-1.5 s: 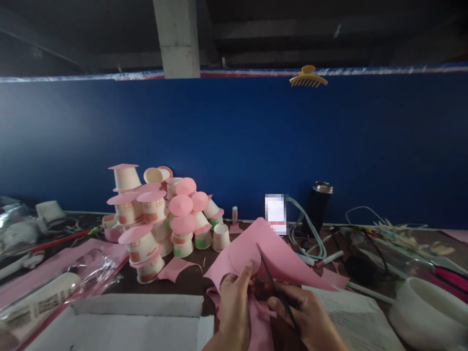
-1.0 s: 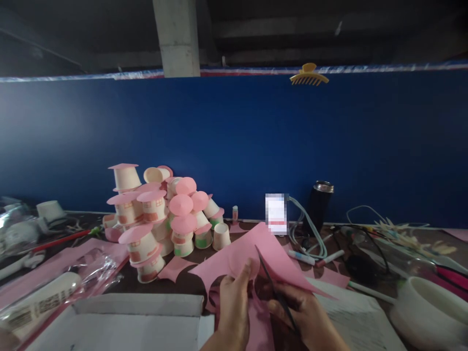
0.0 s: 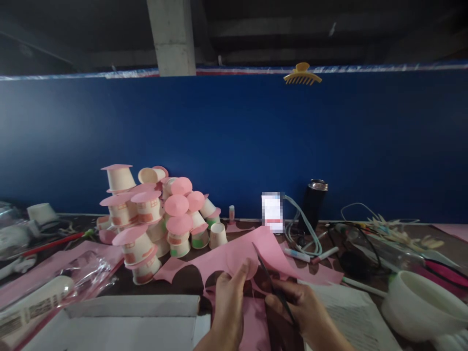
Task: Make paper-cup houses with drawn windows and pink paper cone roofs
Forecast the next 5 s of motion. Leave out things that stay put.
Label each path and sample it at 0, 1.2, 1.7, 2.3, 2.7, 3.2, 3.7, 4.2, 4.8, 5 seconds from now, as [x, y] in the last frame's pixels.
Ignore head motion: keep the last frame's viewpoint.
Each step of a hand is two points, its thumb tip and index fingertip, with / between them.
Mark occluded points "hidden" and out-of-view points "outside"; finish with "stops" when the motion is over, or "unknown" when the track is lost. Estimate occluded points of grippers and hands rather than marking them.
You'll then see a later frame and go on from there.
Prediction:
black-handled scissors: [271, 283] [270, 284] [271, 284] [271, 283] [271, 284] [272, 286] [276, 285] [276, 286] [277, 287] [277, 291]
left hand: [247, 262]/[243, 272] [251, 259]/[250, 267] [251, 260]/[250, 264] [250, 262]/[249, 269] [250, 259]/[246, 270] [248, 258]/[248, 265] [254, 260]/[251, 266] [252, 260]/[249, 267] [249, 260]/[247, 260] [247, 259]/[244, 260]
right hand: [264, 298]/[260, 298] [262, 304]/[253, 292] [263, 300]/[258, 295] [263, 301]/[257, 294] [262, 300]/[261, 301] [263, 305]/[259, 301] [266, 299]/[265, 303] [266, 299]/[276, 315] [264, 300]/[288, 317] [262, 303]/[281, 318]

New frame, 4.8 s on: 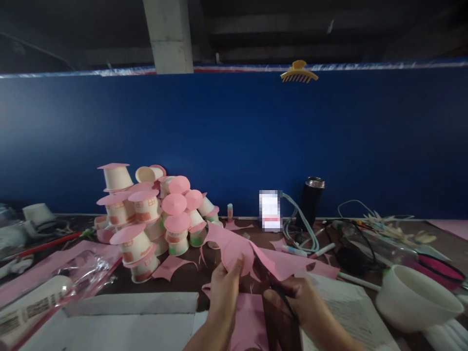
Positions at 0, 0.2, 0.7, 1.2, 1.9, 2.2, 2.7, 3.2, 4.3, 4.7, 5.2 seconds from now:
black-handled scissors: [274, 283] [274, 287] [273, 304] [284, 278] [277, 282] stops
pink paper sheet: [240, 252] [238, 253] [230, 249] [224, 246] [236, 249] [236, 249] [238, 249] stops
left hand: [247, 257]/[245, 258] [244, 256]/[242, 257] [236, 251]/[234, 253] [236, 249]/[239, 248] [255, 262]/[255, 264] [252, 261]/[252, 260] [250, 256]/[248, 255] [254, 260]/[255, 262] [257, 261]/[258, 266] stops
right hand: [261, 295]/[285, 311] [259, 298]/[278, 312] [264, 320]/[262, 323] [287, 281]/[267, 273] [269, 297]/[260, 281] [270, 286]/[262, 272] [269, 291]/[259, 278] [268, 293]/[259, 282] [271, 283]/[259, 284] stops

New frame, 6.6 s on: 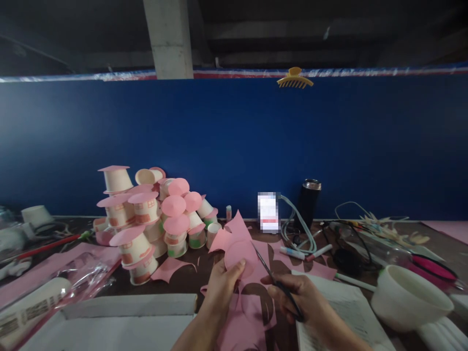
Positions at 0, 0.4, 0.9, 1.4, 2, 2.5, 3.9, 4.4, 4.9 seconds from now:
left hand: [247, 259]/[247, 266] [243, 257]/[242, 267] [239, 252]/[235, 265] unknown
right hand: [266, 284]/[260, 283] [265, 284]/[260, 284] [262, 289]/[257, 286] [257, 295]/[252, 291] [259, 288]/[254, 288] [259, 290]/[255, 290] [259, 292]/[258, 296] [258, 291]/[257, 296] [258, 294]/[263, 305]

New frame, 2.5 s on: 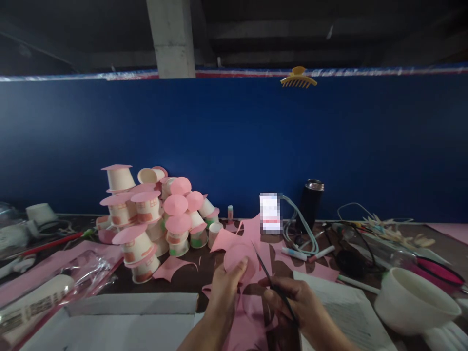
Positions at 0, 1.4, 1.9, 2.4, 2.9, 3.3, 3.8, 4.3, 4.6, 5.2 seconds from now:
left hand: [247, 256]/[246, 260] [243, 253]/[240, 263] [241, 253]/[238, 263] [246, 255]/[244, 263] [252, 259]/[250, 260] [252, 259]/[249, 264] [250, 259]/[247, 266] [247, 257]/[242, 268] [244, 256]/[239, 269] [246, 255]/[244, 265]
right hand: [261, 290]/[257, 291] [261, 292]/[260, 296] [260, 291]/[259, 296] [260, 295]/[265, 306] [263, 294]/[262, 297] [263, 288]/[263, 299] [263, 287]/[263, 299] [262, 287]/[258, 294] [262, 287]/[257, 291] [259, 293]/[253, 290]

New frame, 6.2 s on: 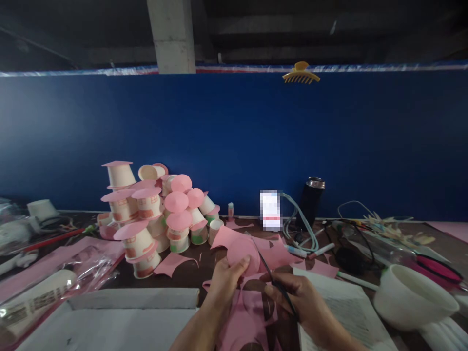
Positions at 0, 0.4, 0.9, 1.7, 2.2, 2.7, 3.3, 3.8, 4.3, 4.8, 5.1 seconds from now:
right hand: [263, 285]/[259, 288] [263, 289]/[264, 296] [261, 285]/[258, 290] [262, 288]/[256, 286] [263, 286]/[257, 289] [263, 285]/[259, 291] [263, 285]/[257, 288] [261, 288]/[256, 289] [262, 285]/[259, 283] [263, 285]/[260, 285] [263, 286]/[262, 289]

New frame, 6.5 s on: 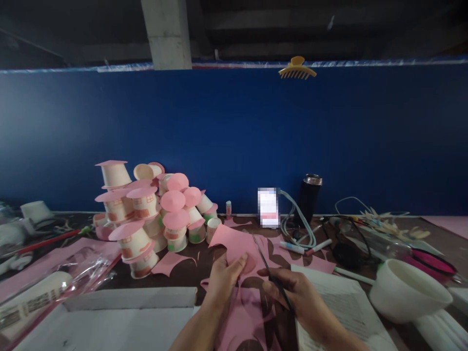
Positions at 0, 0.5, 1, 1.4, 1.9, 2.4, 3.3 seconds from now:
black-handled scissors: [271, 275] [271, 275] [271, 276] [271, 276] [271, 276] [271, 276] [275, 266]
right hand: [262, 282]/[257, 277] [262, 281]/[257, 278] [261, 280]/[256, 278] [261, 280]/[256, 277] [261, 281]/[256, 279] [261, 280]/[256, 279] [266, 268]/[262, 266]

